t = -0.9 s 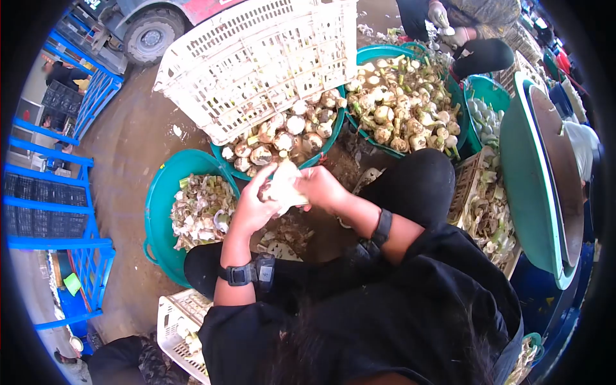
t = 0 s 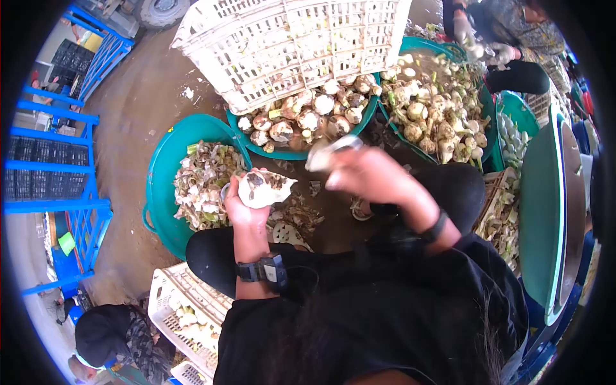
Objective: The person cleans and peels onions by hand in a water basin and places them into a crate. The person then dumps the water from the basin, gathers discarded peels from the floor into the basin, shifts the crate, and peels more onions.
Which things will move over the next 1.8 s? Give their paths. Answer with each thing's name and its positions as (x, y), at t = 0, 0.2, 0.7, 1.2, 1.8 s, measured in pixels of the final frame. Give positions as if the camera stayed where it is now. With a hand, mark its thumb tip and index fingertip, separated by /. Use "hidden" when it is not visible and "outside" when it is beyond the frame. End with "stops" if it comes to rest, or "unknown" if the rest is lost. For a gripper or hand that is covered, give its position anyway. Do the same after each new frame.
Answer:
small peeling knife: (345, 143) (290, 180) (271, 197) hidden hidden
left hand: (233, 174)/(246, 169) (242, 166)/(257, 167) (224, 183)/(239, 175) (183, 312)/(180, 321) (222, 305)/(225, 314)
right hand: (344, 175)/(345, 160) (291, 197)/(300, 195) (277, 205)/(274, 203) (297, 138)/(305, 135) (302, 141)/(302, 138)

